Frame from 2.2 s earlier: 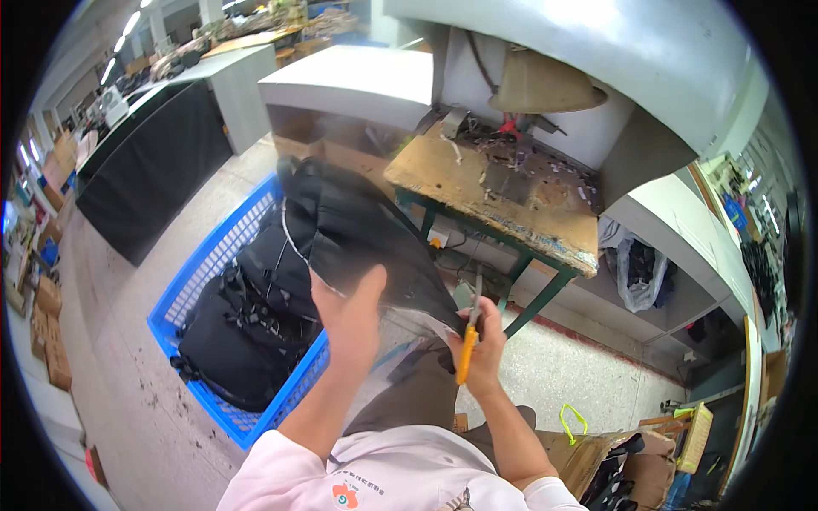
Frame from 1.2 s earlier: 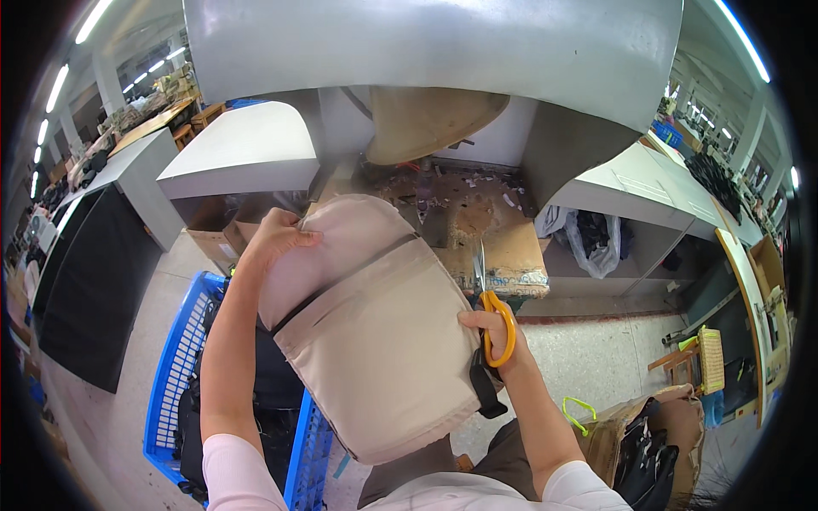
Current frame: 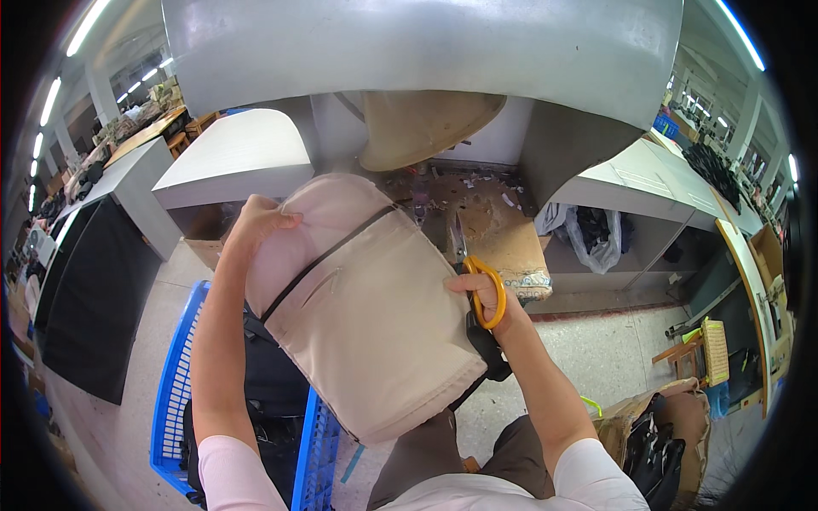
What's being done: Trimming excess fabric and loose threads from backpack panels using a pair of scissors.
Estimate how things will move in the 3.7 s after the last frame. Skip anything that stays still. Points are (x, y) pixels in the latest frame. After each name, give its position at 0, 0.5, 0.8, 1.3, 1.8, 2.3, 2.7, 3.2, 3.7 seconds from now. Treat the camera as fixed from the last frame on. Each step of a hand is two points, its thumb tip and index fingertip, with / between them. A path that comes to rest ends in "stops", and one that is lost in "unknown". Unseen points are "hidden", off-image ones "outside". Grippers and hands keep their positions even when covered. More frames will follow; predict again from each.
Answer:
scissors with yellow and blue handles: (472, 266) (447, 326) (462, 303) (392, 442) (463, 277) (460, 272) (465, 252) (459, 234) (461, 236)
black backpack panel with beige lining: (366, 307) (389, 354) (305, 425) (226, 408) (312, 288) (318, 281) (324, 275) (334, 267) (329, 269)
left hand: (298, 220)/(292, 217) (370, 360)/(378, 287) (272, 423)/(263, 404) (168, 467)/(155, 442) (248, 365)/(230, 326) (259, 339)/(242, 311) (263, 328)/(246, 303) (266, 310)/(253, 289) (266, 312)/(255, 290)
right hand: (451, 287)/(453, 274) (429, 352)/(419, 307) (415, 343)/(415, 289) (367, 470)/(361, 422) (436, 300)/(444, 267) (438, 293)/(438, 270) (438, 272)/(442, 252) (428, 251)/(438, 231) (433, 253)/(442, 232)

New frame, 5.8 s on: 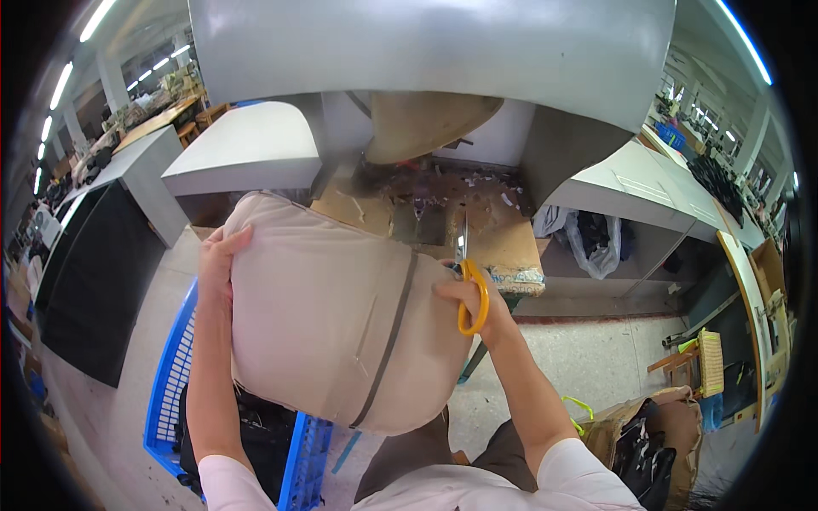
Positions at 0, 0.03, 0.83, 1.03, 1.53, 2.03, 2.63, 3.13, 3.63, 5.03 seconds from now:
scissors with yellow and blue handles: (465, 271) (464, 266) (474, 241) (474, 256) (412, 316) (503, 365) (539, 419) (551, 433) outside (683, 477)
black backpack panel with beige lining: (343, 314) (342, 310) (360, 288) (349, 298) (148, 453) (136, 366) (234, 370) (270, 348) stops
black backpack panel with beige lining: hidden hidden hidden hidden hidden hidden hidden hidden (644, 486) (687, 425)
left hand: (249, 233)/(249, 222) (249, 228)/(249, 217) (271, 200)/(271, 191) (268, 225)/(269, 219) (79, 417)/(73, 396) (108, 337)/(106, 323) (203, 415)/(194, 413) (205, 370)/(203, 366) (295, 354)/(281, 347) (631, 473)/(673, 443)
right hand: (439, 288)/(443, 267) (438, 284)/(441, 263) (444, 258)/(448, 244) (449, 274)/(452, 257) (397, 319)/(385, 296) (483, 373)/(484, 351) (522, 422)/(529, 407) (528, 433)/(536, 419) outside (674, 467)/(689, 453)

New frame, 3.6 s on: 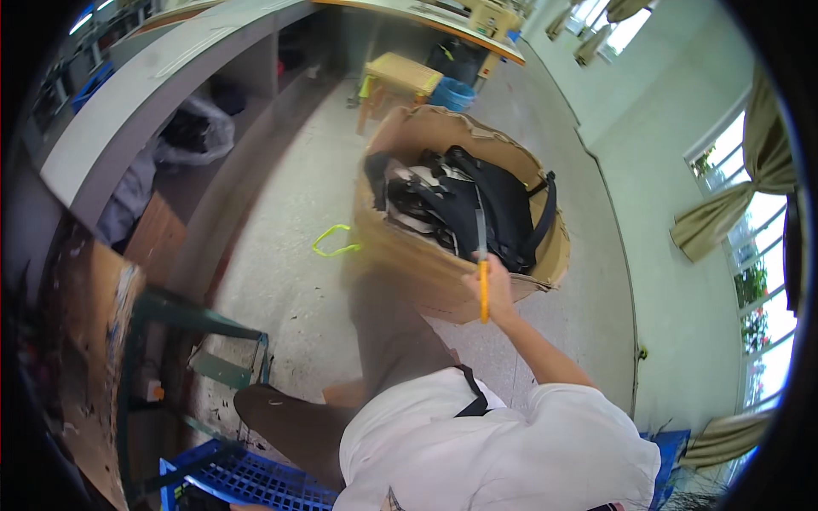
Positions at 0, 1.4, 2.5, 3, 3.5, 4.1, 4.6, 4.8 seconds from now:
scissors with yellow and blue handles: (483, 262) (494, 179) (412, 388) (430, 277) (296, 347) (236, 370) (229, 365) (230, 362)
black backpack panel with beige lining: (476, 204) (421, 144) (264, 424) (278, 421) (273, 434) (261, 447) stops
left hand: (229, 503)/outside (428, 246)/(422, 182) (191, 444)/(173, 414) (194, 454)/(176, 424) (203, 465)/(182, 433) (214, 468)/(185, 419) (211, 455)/(180, 401) (213, 452)/(181, 399)
right hand: (468, 278)/(479, 257) (463, 191)/(463, 158) (407, 396)/(383, 388) (417, 284)/(405, 272) (313, 382)/(271, 336) (260, 403)/(212, 356) (263, 399)/(206, 350) (253, 390)/(210, 347)

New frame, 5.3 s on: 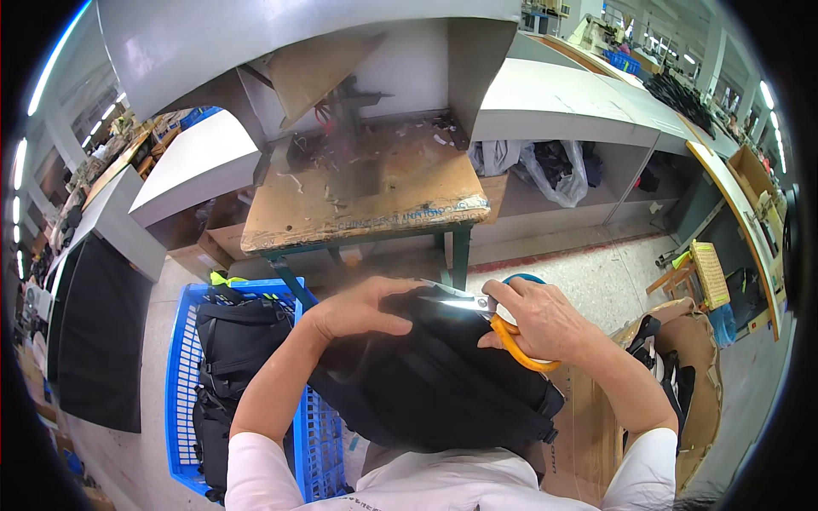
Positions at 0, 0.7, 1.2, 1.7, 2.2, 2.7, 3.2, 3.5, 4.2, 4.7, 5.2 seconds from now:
scissors with yellow and blue handles: (496, 314) (455, 287) (448, 263) (403, 260) (390, 232) (373, 220) (407, 283) (437, 315) (518, 310) (498, 325) (493, 334)
black backpack panel with beige lining: (432, 373) (397, 366) (344, 333) (308, 319) (302, 275) (293, 249) (319, 291) (355, 304) (359, 357) (381, 371) (387, 383)
left hand: (409, 333)/(431, 291) (370, 334)/(380, 296) (330, 298)/(340, 258) (315, 263)/(330, 228) (256, 222)/(255, 220) (260, 181)/(256, 175) (242, 243)/(236, 227) (301, 327)/(302, 313) (306, 326)/(312, 307) (332, 341)/(340, 327) (338, 355)/(345, 342)
right hand: (483, 343)/(494, 295) (450, 315)/(458, 275) (424, 288)/(436, 249) (382, 289)/(387, 249) (366, 248)/(380, 226) (351, 231)/(365, 219) (372, 303)/(383, 272) (406, 336)/(413, 297) (496, 340)/(497, 281) (488, 351)/(489, 307) (483, 357)/(483, 317)

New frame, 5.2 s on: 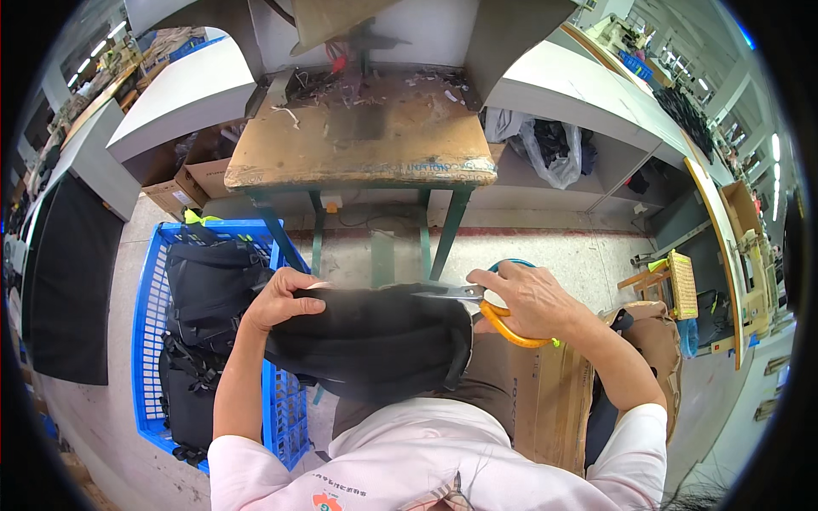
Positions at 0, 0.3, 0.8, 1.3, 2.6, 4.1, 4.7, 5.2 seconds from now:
scissors with yellow and blue handles: (488, 301) (489, 305) (488, 307) (479, 298) (463, 305) (441, 304) (425, 302) (418, 307)
black backpack panel with beige lining: (373, 341) (372, 342) (373, 345) (378, 350) (373, 349) (362, 345) (357, 348) (356, 352)
left hand: (324, 308)/(332, 293) (325, 312)/(332, 298) (335, 313)/(340, 297) (352, 319)/(356, 303) (353, 322)/(353, 306) (350, 320)/(345, 280) (329, 331)/(328, 310) (335, 331)/(330, 291)
right hand: (476, 324)/(480, 282) (477, 326)/(480, 294) (479, 328)/(482, 295) (469, 328)/(466, 279) (459, 334)/(458, 293) (434, 325)/(439, 294) (424, 332)/(418, 288) (416, 328)/(416, 296)

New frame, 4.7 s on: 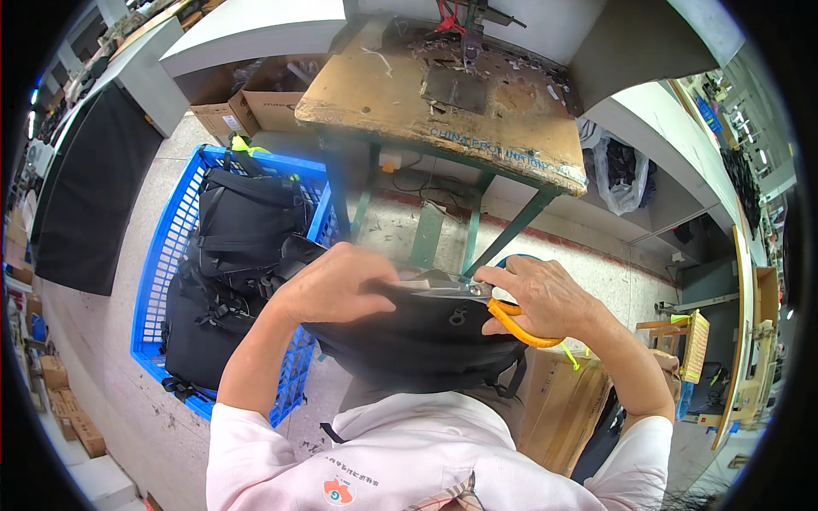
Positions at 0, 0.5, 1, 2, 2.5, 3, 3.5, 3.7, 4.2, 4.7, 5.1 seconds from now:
scissors with yellow and blue handles: (492, 299) (483, 302) (460, 301) (503, 307) (471, 302) (462, 298) (452, 296) (452, 298) (438, 293) (508, 257) (518, 298)
black backpack panel with beige lining: (412, 332) (409, 336) (394, 339) (394, 324) (391, 326) (388, 326) (388, 326) (389, 326) (387, 326) (388, 318) (382, 305)
left hand: (385, 307)/(389, 284) (390, 308)/(398, 264) (352, 307)/(357, 289) (315, 276)/(308, 255) (316, 281)/(307, 261) (315, 279)/(306, 261) (320, 280)/(313, 262) (318, 280)/(313, 261) (322, 282)/(316, 261) (312, 291)/(302, 261) (285, 262)/(276, 241)
right hand: (484, 330)/(488, 282) (475, 324)/(483, 290) (456, 324)/(457, 286) (496, 351)/(495, 291) (461, 335)/(463, 287) (453, 332)/(458, 288) (442, 333)/(446, 284) (441, 336)/(444, 287) (428, 330)/(434, 284) (482, 285)/(488, 250) (490, 311)/(502, 282)

